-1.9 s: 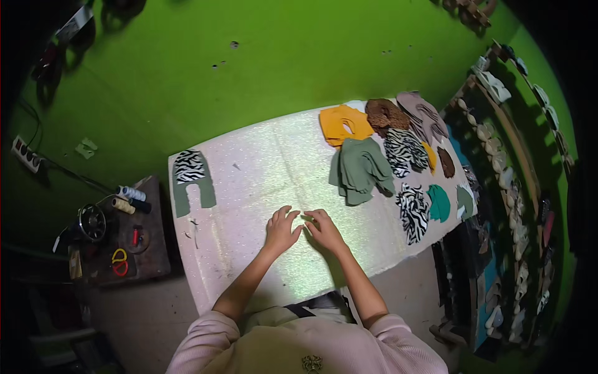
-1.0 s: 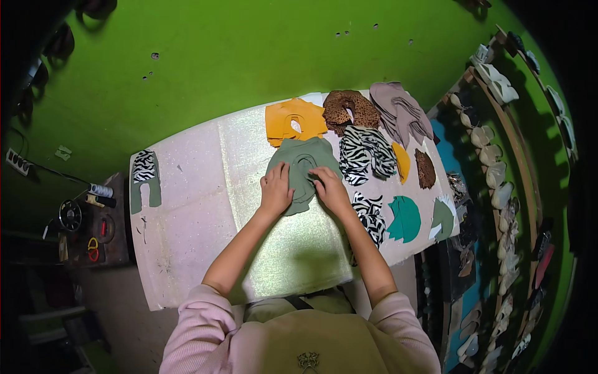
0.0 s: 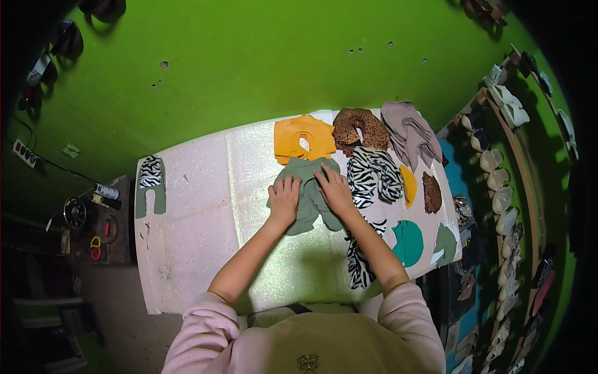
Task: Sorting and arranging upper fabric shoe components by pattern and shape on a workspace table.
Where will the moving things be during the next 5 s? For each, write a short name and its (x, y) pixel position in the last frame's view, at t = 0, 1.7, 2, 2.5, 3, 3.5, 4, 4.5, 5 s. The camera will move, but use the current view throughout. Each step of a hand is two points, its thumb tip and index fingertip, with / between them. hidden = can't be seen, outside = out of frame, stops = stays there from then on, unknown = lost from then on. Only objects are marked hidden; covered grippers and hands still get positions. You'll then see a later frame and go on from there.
green U-shaped fabric piece: (307, 172) (312, 189) (311, 205) (294, 248) (293, 261) (290, 266) (289, 268) (300, 277) (300, 277)
left hand: (298, 209)/(299, 179) (298, 209)/(298, 184) (291, 216)/(295, 199) (279, 250)/(279, 237) (283, 270)/(280, 251) (278, 274)/(275, 253) (274, 286)/(273, 259) (299, 279)/(299, 256) (341, 269)/(348, 252)
right hand: (320, 190)/(315, 171) (329, 200)/(327, 192) (335, 208)/(334, 200) (324, 257)/(327, 247) (316, 265)/(314, 259) (310, 279)/(313, 262) (313, 288)/(311, 262) (321, 282)/(324, 265) (356, 277)/(363, 266)

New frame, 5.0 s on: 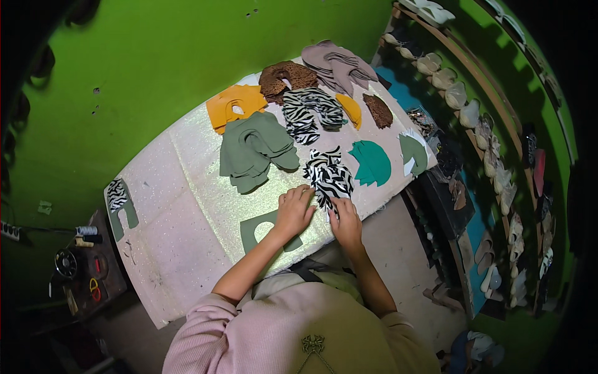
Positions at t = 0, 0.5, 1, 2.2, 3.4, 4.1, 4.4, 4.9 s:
zebra-print toe cap piece: hidden (330, 199) (333, 202) (269, 215) (259, 211) stops
left hand: (313, 209)/(312, 189) (324, 198)/(320, 182) (325, 200)/(319, 193) (257, 219)/(255, 216) (248, 220)/(248, 217) (248, 220)/(246, 216) (248, 220)/(246, 216) (258, 230)/(255, 219)
right hand: (331, 212)/(333, 198) (335, 211)/(345, 193) (334, 208)/(345, 195) (285, 211)/(279, 203) (272, 204)/(266, 198) (271, 210)/(265, 200) stops

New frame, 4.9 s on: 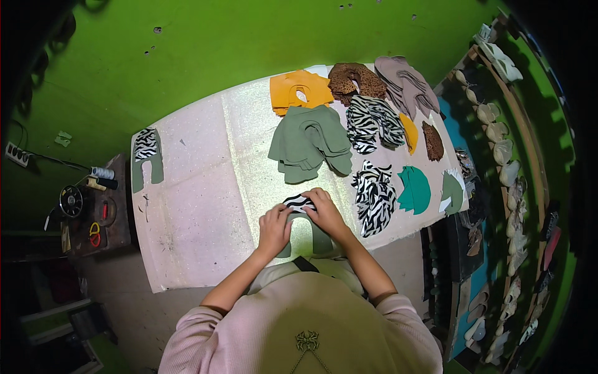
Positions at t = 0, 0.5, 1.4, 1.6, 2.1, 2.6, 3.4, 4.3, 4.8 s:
left hand: (290, 222)/(291, 211) (296, 231)/(295, 218) (298, 229)/(297, 215) (296, 227)/(296, 216) (293, 226)/(296, 214) (304, 224)/(311, 205) (302, 225)/(308, 207) (284, 225)/(288, 203) (276, 258)/(285, 239)
right hand: (307, 209)/(304, 195) (307, 202)/(304, 192) (308, 204)/(304, 196) (300, 213)/(297, 199) (313, 223)/(314, 202) (313, 230)/(314, 206) (299, 231)/(304, 200) (293, 226)/(291, 203) unknown

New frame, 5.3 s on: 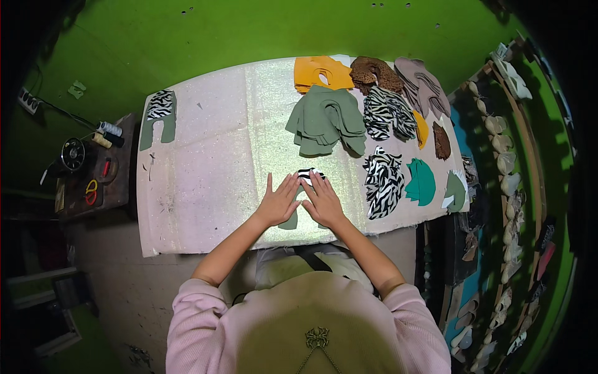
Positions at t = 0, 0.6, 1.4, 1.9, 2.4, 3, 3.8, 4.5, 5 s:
green U-shaped fabric piece: (301, 190) (301, 190) (310, 189) (310, 189) (310, 189) (312, 189) (245, 179) (157, 165) (153, 140)
zebra-print toe cap piece: (309, 175) (309, 175) (308, 178) (309, 179) (309, 179) (311, 179) (251, 165) (166, 153) (160, 131)
left hand: (298, 203)/(299, 179) (289, 187)/(284, 173) (287, 185)/(285, 183) (288, 184)/(284, 184) (288, 183)/(286, 184) (288, 184)/(288, 184) (236, 178)/(237, 177) (160, 163)/(161, 163) (156, 141)/(157, 140)
right hand: (302, 201)/(302, 179) (330, 193)/(334, 179) (327, 189)/(331, 183) (326, 186)/(330, 185) (327, 186)/(331, 185) (329, 187)/(330, 184) (276, 167)/(277, 165) (189, 150)/(191, 146) (180, 131)/(178, 125)

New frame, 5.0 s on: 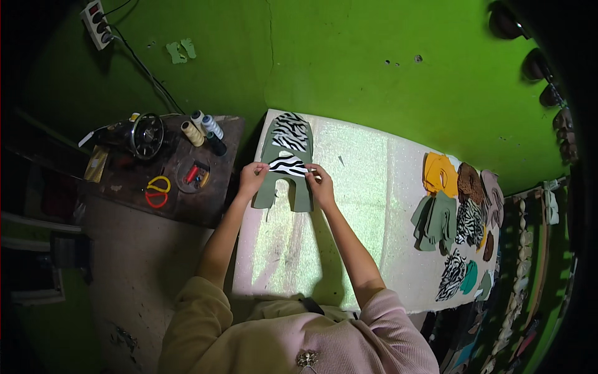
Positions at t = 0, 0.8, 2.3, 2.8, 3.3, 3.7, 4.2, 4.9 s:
green U-shaped fabric piece: (285, 178) (288, 159) stops
zebra-print toe cap piece: (288, 165) (290, 148) stops
left hand: (268, 168)/(267, 166) (272, 153)/(271, 151) (271, 160)/(273, 152) (266, 179)/(275, 153) (286, 193)/(288, 174) (341, 245)/(343, 234) (401, 252)/(404, 245) (423, 236)/(427, 225)
right hand: (307, 173)/(305, 165) (307, 159)/(302, 152) (304, 166)/(299, 156) (304, 185)/(299, 156) (309, 200)/(306, 179) (359, 251)/(359, 243) (419, 258)/(420, 252) (436, 235)/(439, 227)

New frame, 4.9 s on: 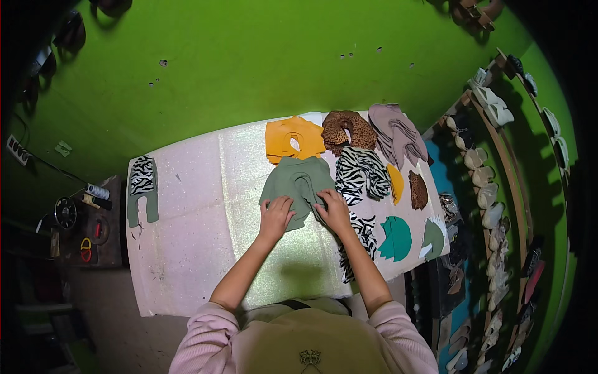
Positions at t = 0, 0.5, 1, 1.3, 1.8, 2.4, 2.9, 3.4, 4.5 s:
green U-shaped fabric piece: (301, 170) (302, 172) (289, 246) (285, 264) (291, 265) stops
zebra-print toe cap piece: hidden hidden hidden hidden hidden hidden hidden (351, 266) (338, 262)
left hand: (294, 213)/(292, 200) (287, 199)/(287, 194) (275, 275)/(281, 270) (277, 294)/(281, 288) (282, 278)/(282, 258) (295, 274)/(298, 261) (335, 273)/(343, 264) (347, 257)/(360, 249) (332, 268)/(331, 263)
right hand: (316, 205)/(318, 195) (329, 188)/(328, 186) (310, 268)/(308, 262) (302, 293)/(297, 287) (286, 277)/(286, 258) (310, 274)/(308, 266) (348, 276)/(353, 267) (347, 270)/(362, 260) (341, 272)/(345, 270)

